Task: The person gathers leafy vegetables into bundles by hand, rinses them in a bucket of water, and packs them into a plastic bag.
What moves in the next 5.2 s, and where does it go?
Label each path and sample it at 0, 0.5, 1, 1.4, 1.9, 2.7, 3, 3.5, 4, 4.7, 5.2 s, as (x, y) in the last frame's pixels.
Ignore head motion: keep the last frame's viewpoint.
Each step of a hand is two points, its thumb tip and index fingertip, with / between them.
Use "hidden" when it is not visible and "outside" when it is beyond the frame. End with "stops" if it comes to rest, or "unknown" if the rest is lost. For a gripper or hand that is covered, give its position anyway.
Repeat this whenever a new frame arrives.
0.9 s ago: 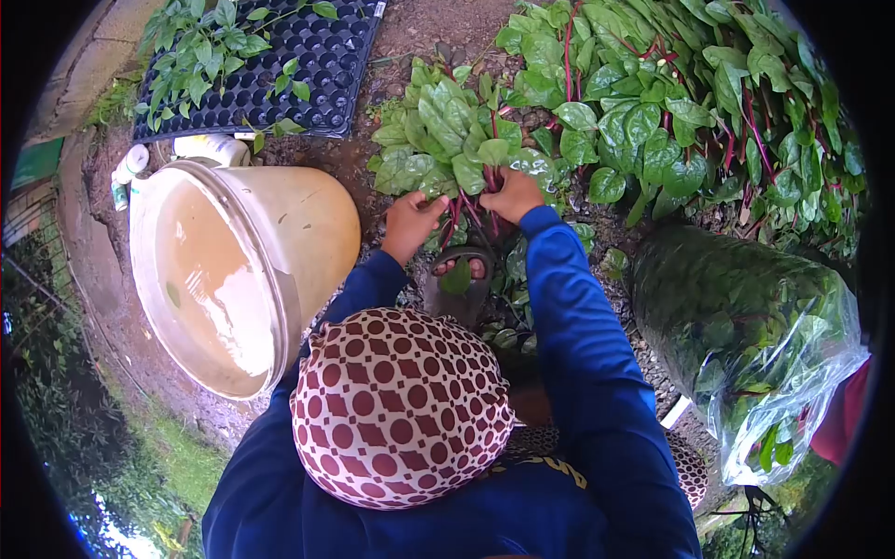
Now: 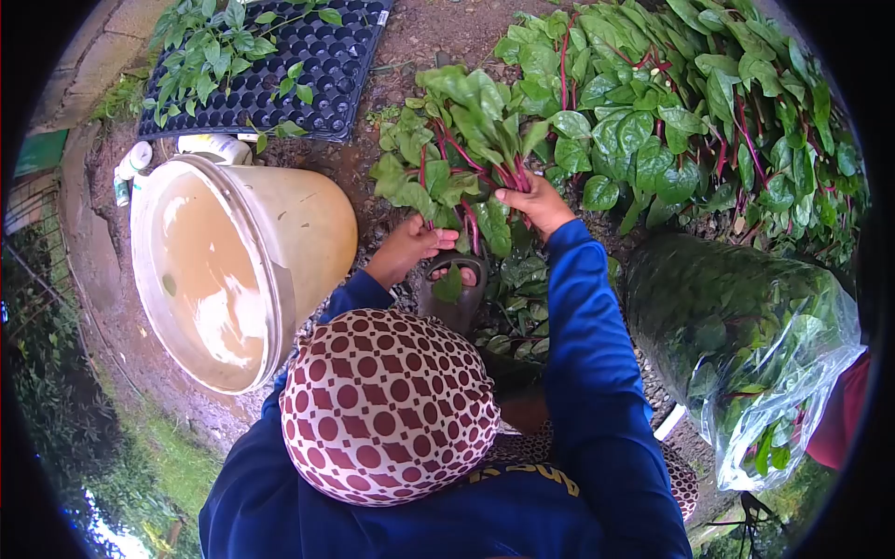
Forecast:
red-stemmed spinach sprig: hidden hidden hidden (500, 120) (485, 141) hidden hidden hidden hidden hidden hidden
red-stemmed spinach sprig: hidden hidden hidden hidden hidden (422, 171) (464, 189) (509, 202) (507, 197) (518, 207) (520, 213)
left hand: (440, 232)/(444, 225) (449, 223)/(450, 232) (448, 223)/(453, 230) (444, 227)/(446, 234) (457, 203)/(419, 157) (424, 167)/(441, 167) (438, 190)/(468, 197) (484, 207)/(508, 222) (494, 213)/(505, 228) (502, 219)/(507, 230) (510, 227)/(515, 240)
right hand: (496, 192)/(497, 177) (520, 178)/(530, 165) (477, 180)/(480, 179) (543, 165)/(544, 168) (519, 183)/(522, 189) (494, 328)/(493, 318) (596, 278)/(599, 254) (558, 181)/(551, 158) (518, 213)/(522, 199) (611, 208)/(606, 182) (567, 170)/(569, 165)

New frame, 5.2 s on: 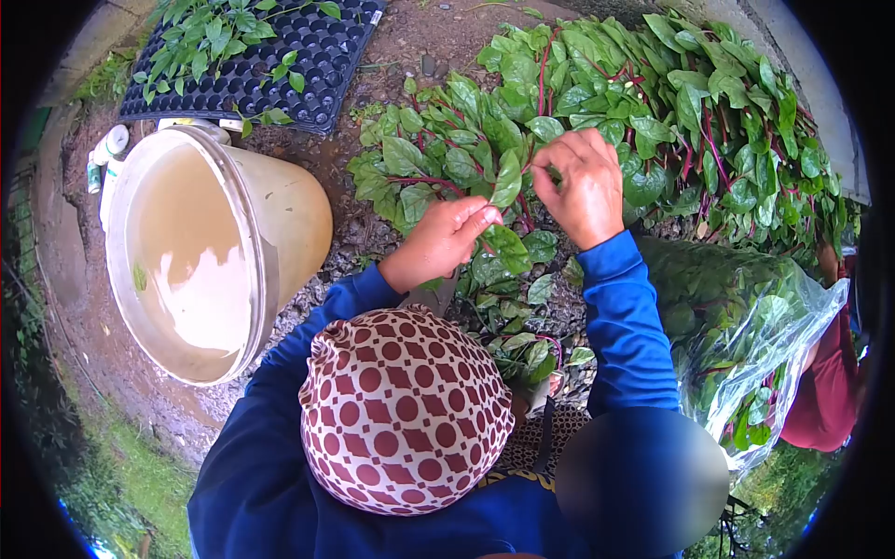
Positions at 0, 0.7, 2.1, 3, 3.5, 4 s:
bunch of red-stemmed spinach: (450, 140) (469, 146) (364, 207) (359, 202) (357, 192) (354, 195)
red-stemmed spinach sprig: (503, 203) (438, 185) hidden hidden hidden hidden
red-stemmed spinach sprig: hidden hidden (417, 175) (410, 174) (392, 201) hidden
red-stemmed spinach sprig: hidden hidden (418, 122) (418, 122) (418, 122) (419, 153)
left hand: (494, 215)/(497, 229) (391, 160)/(412, 156) (376, 224)/(380, 213) (377, 220)/(381, 211) (374, 220)/(377, 208) (366, 221)/(357, 207)
right hand: (549, 164)/(552, 159) (490, 193)/(529, 172) (462, 193)/(477, 177) (439, 195)/(445, 175) (385, 245)/(382, 238) (460, 193)/(470, 191)

